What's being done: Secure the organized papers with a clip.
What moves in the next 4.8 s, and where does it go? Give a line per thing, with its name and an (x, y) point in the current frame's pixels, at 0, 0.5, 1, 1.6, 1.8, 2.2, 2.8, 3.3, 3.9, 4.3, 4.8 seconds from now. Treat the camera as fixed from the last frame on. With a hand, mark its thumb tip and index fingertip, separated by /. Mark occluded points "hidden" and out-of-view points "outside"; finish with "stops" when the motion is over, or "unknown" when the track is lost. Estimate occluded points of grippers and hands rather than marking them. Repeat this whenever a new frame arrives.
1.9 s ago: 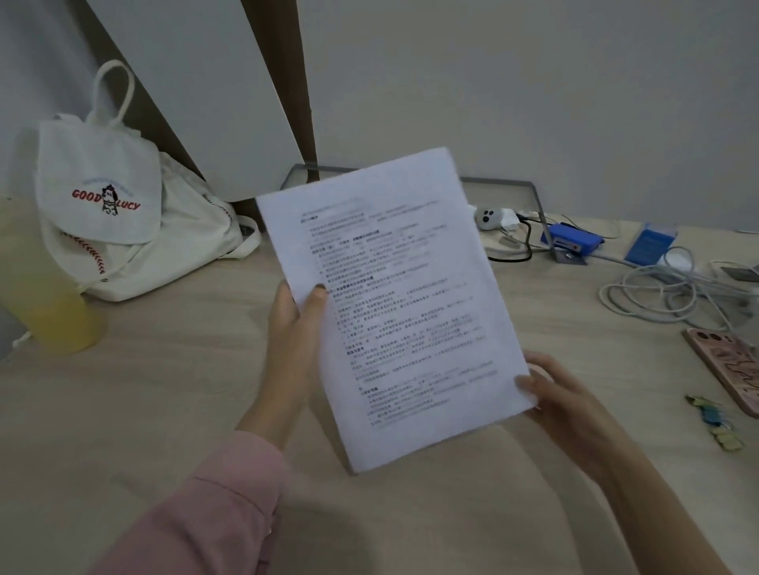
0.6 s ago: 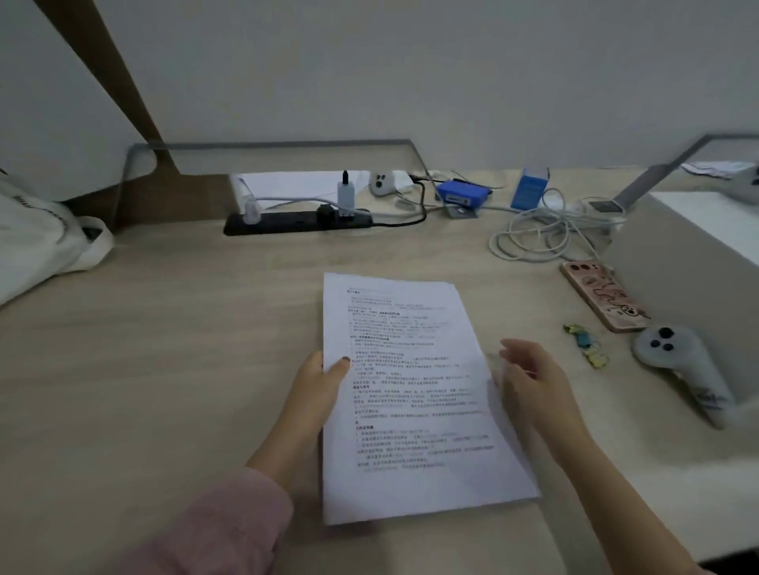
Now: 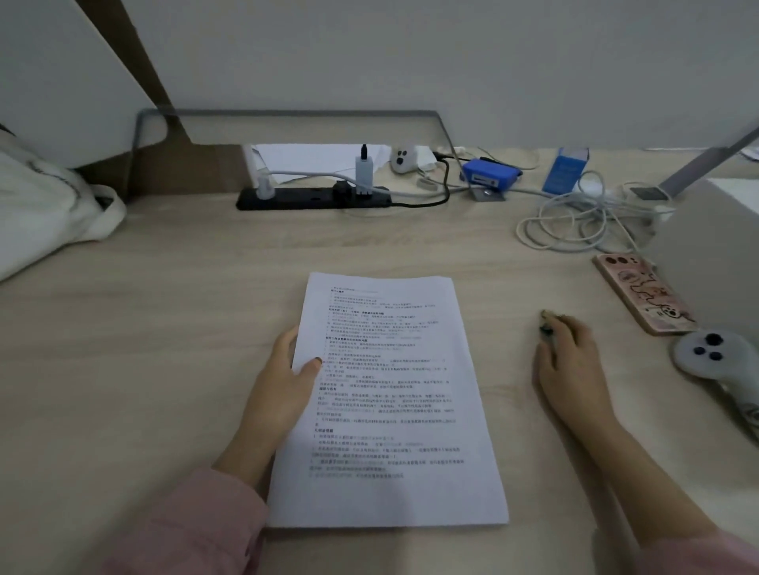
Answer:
stack of printed papers: (385, 389) (317, 408) (321, 410) (321, 410) (321, 410) (321, 410) (321, 410) (321, 410) (321, 410) (321, 410) (337, 403)
yellow binder clip: (546, 317) (423, 318) (406, 301) (322, 306) (293, 320) (290, 326) (305, 334) (283, 342) (258, 319) (264, 315) (275, 326)
blue binder clip: (547, 332) (478, 323) (406, 313) (321, 342) (323, 341) (327, 340) (412, 323) hidden hidden hidden hidden
left hand: (321, 354)/(311, 325) (224, 386)/(219, 359) (191, 390)/(185, 368) (289, 323)/(294, 305) (292, 326)/(290, 327) (283, 331)/(279, 324) (295, 318)/(300, 307) (280, 314)/(278, 310) (266, 324)/(263, 320) (250, 317)/(247, 309) (259, 315)/(261, 294)
right hand: (546, 348)/(550, 319) (427, 326)/(431, 325) (417, 290)/(416, 296) (333, 296)/(321, 308) (299, 309)/(290, 321) (324, 298)/(315, 306) (417, 324)/(420, 320) (265, 331)/(268, 329) (250, 313)/(253, 307) (252, 297)/(251, 307) (262, 307)/(262, 317)

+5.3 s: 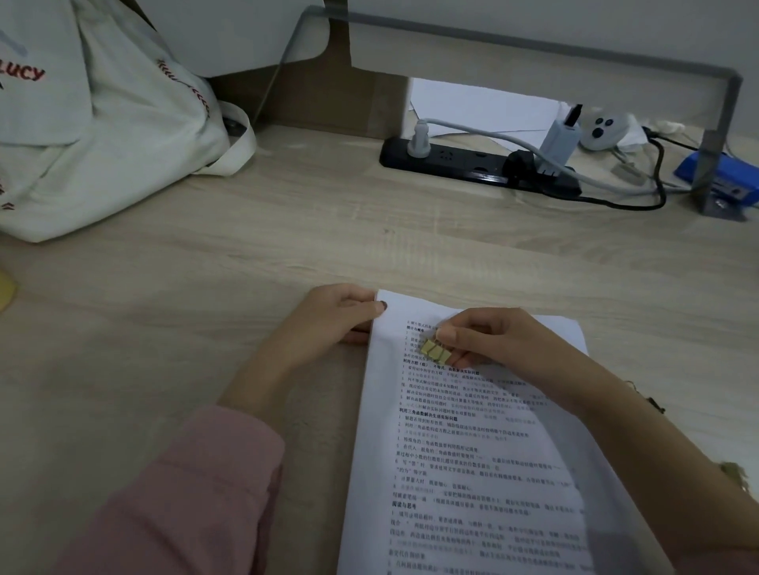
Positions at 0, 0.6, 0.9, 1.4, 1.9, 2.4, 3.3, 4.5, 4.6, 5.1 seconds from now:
stack of printed papers: (484, 451) (482, 441) (482, 436) (473, 430) (462, 436) (479, 480) (479, 480) (473, 435) (473, 433) (471, 428)
yellow binder clip: (435, 351) (404, 294) (404, 290) (394, 293) (397, 308) stops
blue binder clip: hidden hidden hidden hidden hidden (636, 404) (507, 345) (481, 301) (479, 300) (473, 300)
left hand: (385, 303)/(389, 296) (381, 306)/(387, 307) (382, 305)/(385, 308) (380, 302)/(386, 304) (380, 295)/(379, 285) (449, 335)/(428, 284) (527, 363)/(531, 368) (469, 317)/(457, 308) (465, 313)/(457, 312) (459, 308)/(459, 305)
right hand: (437, 335)/(428, 341) (403, 278)/(406, 283) (403, 275)/(403, 284) (391, 276)/(400, 294) (422, 269)/(411, 268) (661, 383)/(660, 376) (517, 326)/(499, 338) (472, 283)/(475, 293) (470, 282)/(473, 293) (464, 281)/(464, 297)

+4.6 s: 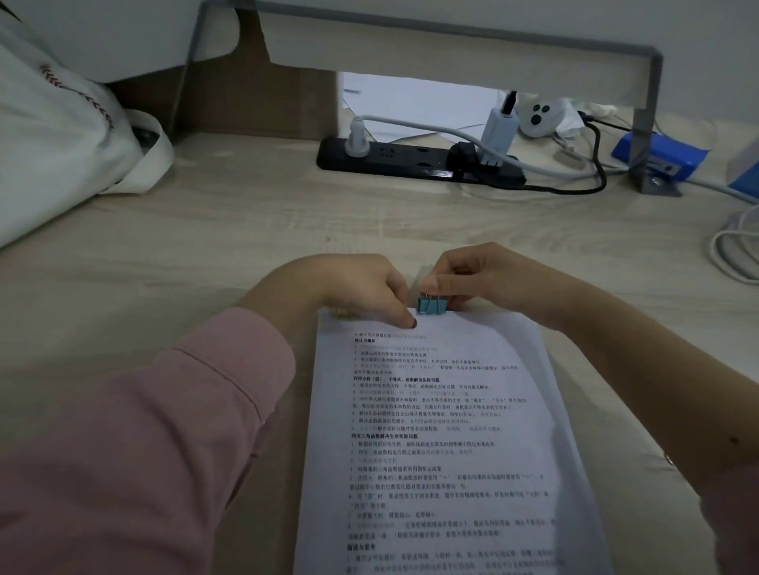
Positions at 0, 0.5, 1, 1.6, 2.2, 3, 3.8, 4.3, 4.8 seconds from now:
stack of printed papers: (439, 451) (435, 446) (436, 455) (436, 484) (441, 512) (433, 486) stops
yellow binder clip: hidden hidden hidden (724, 484) (644, 395) (486, 318) (504, 338) (520, 345) (526, 347)
left hand: (418, 321)/(410, 319) (411, 316)/(411, 312) (410, 322)/(410, 314) (513, 322)/(466, 311) (493, 346)/(507, 345) (488, 341)/(481, 341) (486, 348)/(485, 312) (484, 341)/(480, 309) (483, 343)/(482, 313)
right hand: (419, 287)/(424, 298) (411, 287)/(415, 303) (423, 285)/(416, 288) (680, 444)/(684, 444) (612, 363)/(619, 362) (485, 302)/(469, 303) (484, 316)/(486, 321) (496, 323)/(511, 336) (504, 323)/(510, 341)

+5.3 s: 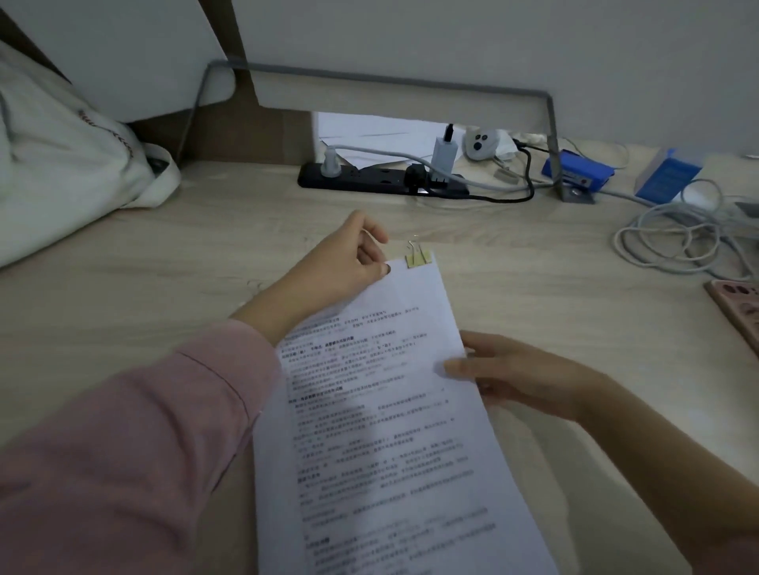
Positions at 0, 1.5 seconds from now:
stack of printed papers: (379, 421) (232, 276)
left hand: (392, 264)/(391, 243) (170, 311)/(162, 269)
right hand: (440, 363)/(416, 349) (252, 285)/(273, 249)

